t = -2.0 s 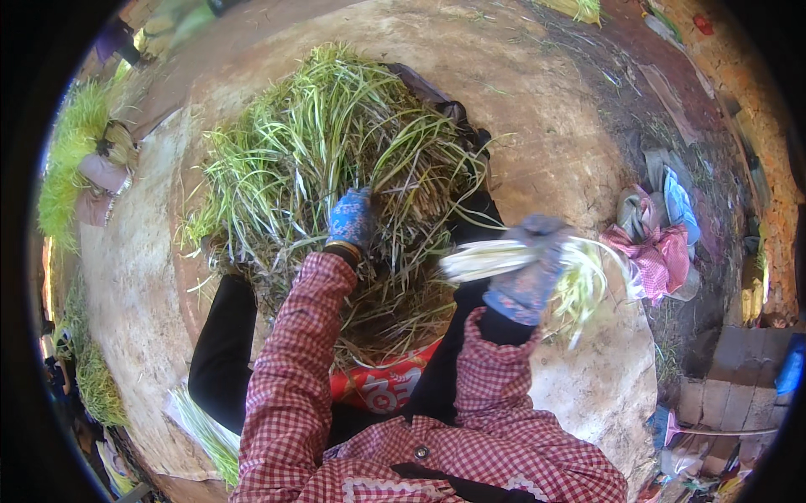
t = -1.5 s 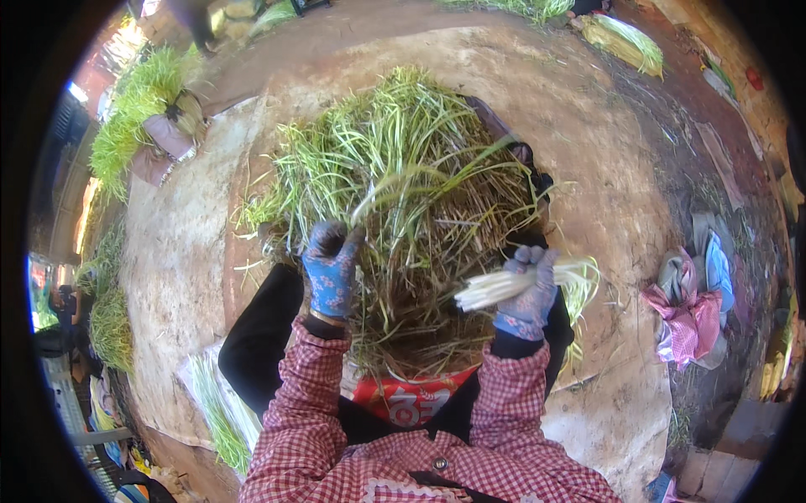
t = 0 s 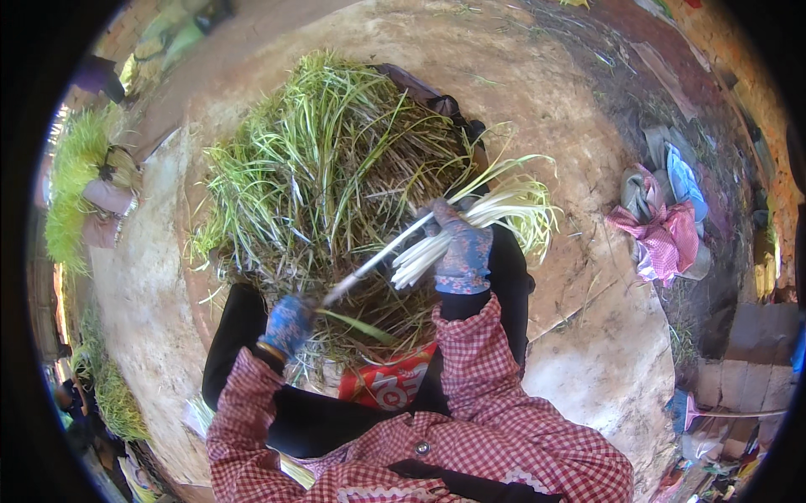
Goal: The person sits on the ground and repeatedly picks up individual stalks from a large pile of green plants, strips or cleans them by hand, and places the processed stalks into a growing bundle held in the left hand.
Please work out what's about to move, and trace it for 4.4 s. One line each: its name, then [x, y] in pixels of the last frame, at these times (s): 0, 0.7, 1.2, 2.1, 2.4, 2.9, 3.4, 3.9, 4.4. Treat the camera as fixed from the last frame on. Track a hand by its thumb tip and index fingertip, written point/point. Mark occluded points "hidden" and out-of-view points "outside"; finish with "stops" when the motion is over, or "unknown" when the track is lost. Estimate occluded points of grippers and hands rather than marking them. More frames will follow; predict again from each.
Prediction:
bundle of peeled white stalks: [466, 226] [463, 224] [469, 230] [412, 213] [404, 213] [418, 217] [418, 212] [441, 216] [416, 215]
pale green stalk: [428, 218] [449, 196] [444, 214] hidden hidden hidden hidden hidden hidden
pale green stalk: [373, 157] [373, 157] [373, 157] [369, 168] [372, 203] [364, 192] [391, 211] [403, 214] hidden
left hand: [309, 313]/[311, 310] [402, 256]/[400, 246] [326, 297]/[316, 266] [351, 217]/[347, 209] [337, 253]/[335, 234] [334, 241]/[334, 232] [357, 237]/[356, 233] [280, 267]/[276, 259] [317, 225]/[330, 218]
right hand: [445, 200]/[459, 200] [432, 210]/[452, 204] [462, 202]/[473, 198] [374, 231]/[389, 215] [367, 233]/[380, 215] [378, 225]/[385, 213] [377, 222]/[385, 220] [404, 204]/[412, 200] [379, 224]/[388, 216]

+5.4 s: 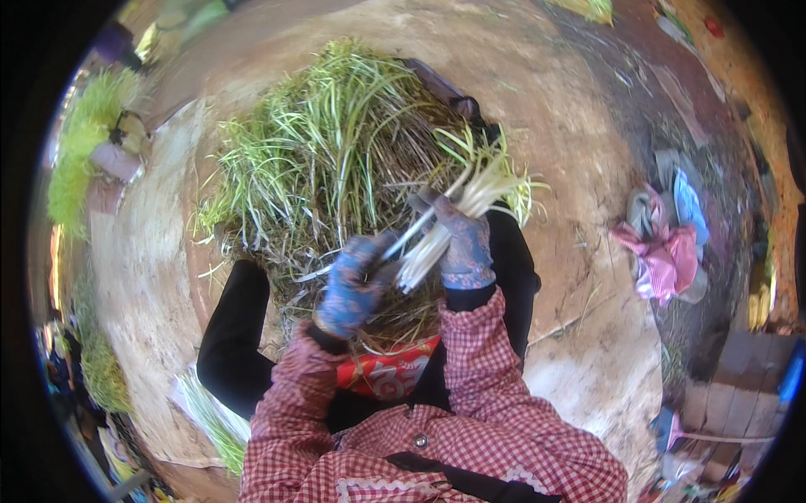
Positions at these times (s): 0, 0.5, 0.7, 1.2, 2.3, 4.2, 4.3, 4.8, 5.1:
bundle of peeled white stalks: [456, 219] [485, 234] [581, 255] [476, 239] [449, 210] [498, 231] [497, 231] [493, 223] [479, 229]
pale green stalk: hidden hidden hidden [328, 188] [413, 189] [449, 246] [447, 247] [455, 216] [442, 223]
left hand: [390, 269]/[387, 241] [406, 250]/[418, 229] [327, 206]/[323, 193] [333, 250]/[322, 242] [398, 229]/[390, 208] [363, 313]/[378, 302] [365, 309]/[379, 299] [385, 229]/[381, 219] [382, 226]/[375, 228]
right hand: [443, 201]/[445, 189] [509, 205]/[495, 177] [606, 264]/[603, 205] [499, 240]/[504, 210] [407, 220]/[415, 209] [512, 195]/[515, 192] [513, 194]/[515, 191] [481, 200]/[490, 187] [460, 210]/[465, 201]

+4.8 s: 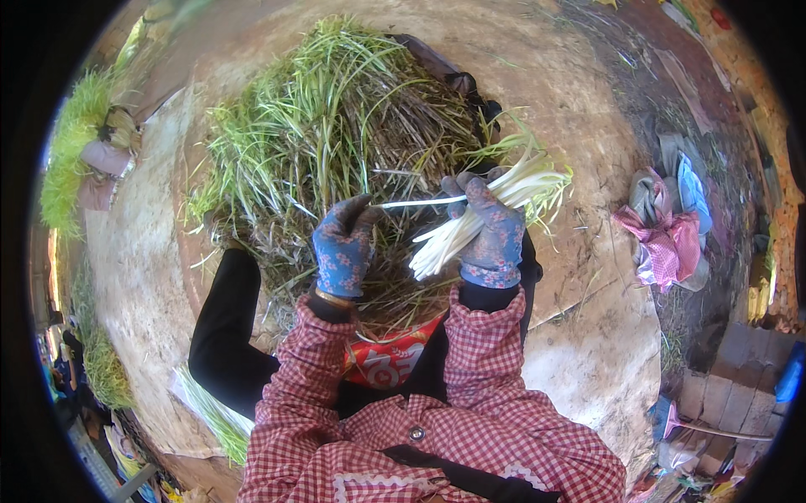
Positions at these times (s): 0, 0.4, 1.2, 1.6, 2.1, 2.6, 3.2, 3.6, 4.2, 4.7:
bundle of peeled white stalks: [489, 209] [474, 215] [484, 219] [478, 216] [466, 235] [453, 213] [462, 212] [456, 211] [450, 214] [425, 193]
pale green stalk: [447, 200] [433, 209] [439, 219] [421, 236] hidden hidden hidden hidden hidden hidden
pale green stalk: hidden hidden hidden hidden hidden [342, 141] [342, 141] [350, 141] [245, 150] [402, 155]
left hand: [372, 214]/[368, 204] [369, 211]/[363, 214] [391, 262]/[394, 237] [366, 221]/[367, 214] [296, 202]/[291, 192] [349, 214]/[338, 175] [309, 241]/[312, 230] [342, 197]/[334, 184] [277, 235]/[277, 205] [360, 224]/[372, 231]
right hand: [475, 184]/[486, 169] [452, 195]/[457, 184] [477, 197]/[484, 176] [484, 190]/[485, 171] [494, 230]/[510, 205] [458, 204]/[476, 192] [458, 203]/[477, 186] [453, 186]/[469, 183] [437, 190]/[452, 182] [376, 207]/[388, 196]

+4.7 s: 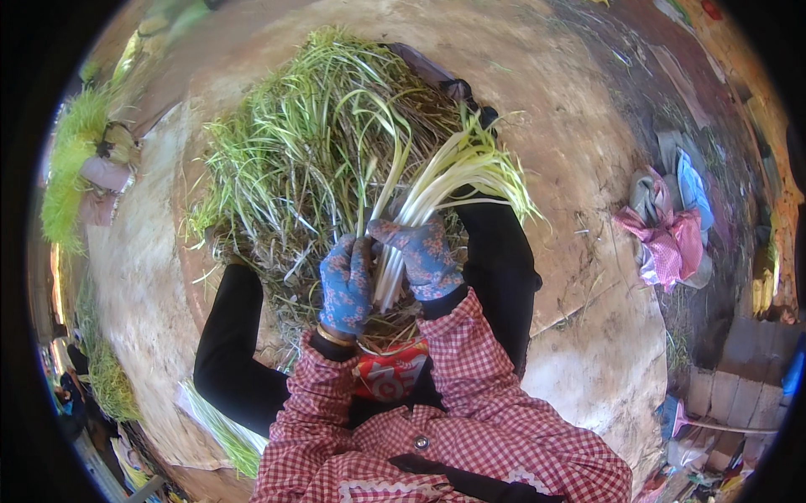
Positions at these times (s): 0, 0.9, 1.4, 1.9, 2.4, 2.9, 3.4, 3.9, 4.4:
bundle of peeled white stalks: [422, 207] [439, 202] [442, 207] [469, 220] [442, 240] [444, 216] [445, 215] [453, 214] [509, 242]
pale green stalk: [394, 174] [409, 182] [348, 168] [425, 231] [409, 215] [383, 207] [391, 219] [408, 222] [486, 125]
left hand: [358, 240]/[371, 247] [379, 227]/[377, 213] [339, 223]/[333, 220] [321, 339]/[325, 333] [395, 205]/[412, 188] [367, 179]/[361, 176] [353, 177]/[348, 182] [387, 307]/[377, 264] [418, 252]/[424, 242]
right hand: [373, 223]/[384, 211] [387, 210]/[404, 198] [398, 208]/[413, 198] [440, 216]/[452, 192] [445, 265]/[439, 236] [426, 239]/[427, 214] [417, 234]/[419, 211] [421, 205]/[437, 192] [533, 234]/[528, 193]

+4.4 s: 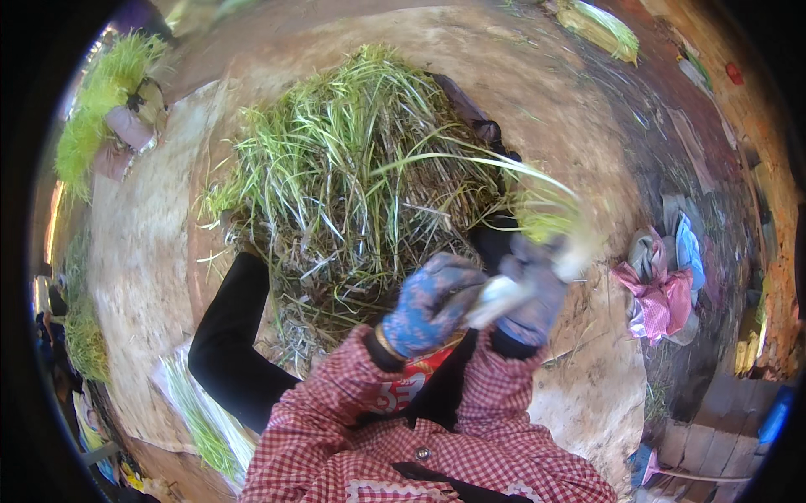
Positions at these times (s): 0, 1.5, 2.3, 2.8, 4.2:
bundle of peeled white stalks: [535, 274] [507, 267] [499, 259] [473, 231] [477, 236]
pale green stalk: hidden hidden [325, 124] [448, 195] [447, 186]
left hand: [455, 272]/[463, 263] [359, 268]/[362, 254] [296, 218]/[295, 201] [404, 244]/[398, 234] [403, 234]/[403, 223]
right hand: [556, 270]/[556, 235] [533, 236]/[533, 234] [512, 234]/[516, 232] [438, 233]/[448, 226] [443, 226]/[456, 220]

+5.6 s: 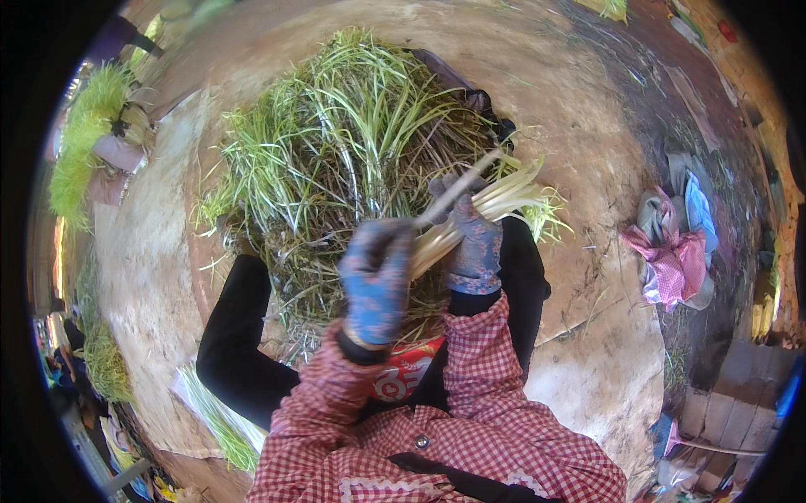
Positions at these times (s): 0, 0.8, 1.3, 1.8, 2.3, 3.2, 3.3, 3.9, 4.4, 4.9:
bundle of peeled white stalks: [476, 211] [508, 241] [479, 229] [478, 225] [473, 228] [465, 207] [454, 206] [470, 210] [498, 221] [487, 218]
pale green stalk: hidden [340, 143] [386, 233] hidden hidden hidden hidden hidden hidden hidden
pale green stalk: hidden hidden hidden [369, 177] [227, 184] [410, 162] [437, 162] [439, 207] [450, 208] [468, 197]
left hand: [403, 238]/[404, 230] [355, 177]/[350, 175] [354, 277]/[343, 250] [378, 221]/[371, 216] [328, 234]/[316, 200] [381, 230]/[377, 225] [397, 230]/[392, 223] [374, 297]/[383, 289] [262, 292]/[263, 285] [410, 245]/[407, 241]
right hand: [464, 199]/[471, 179] [519, 231]/[524, 212] [469, 210]/[487, 202] [468, 204]/[484, 197] [464, 204]/[479, 198] [423, 213]/[433, 206] [415, 217]/[427, 209] [431, 208]/[449, 203] [476, 196]/[490, 192] [454, 203]/[470, 198]

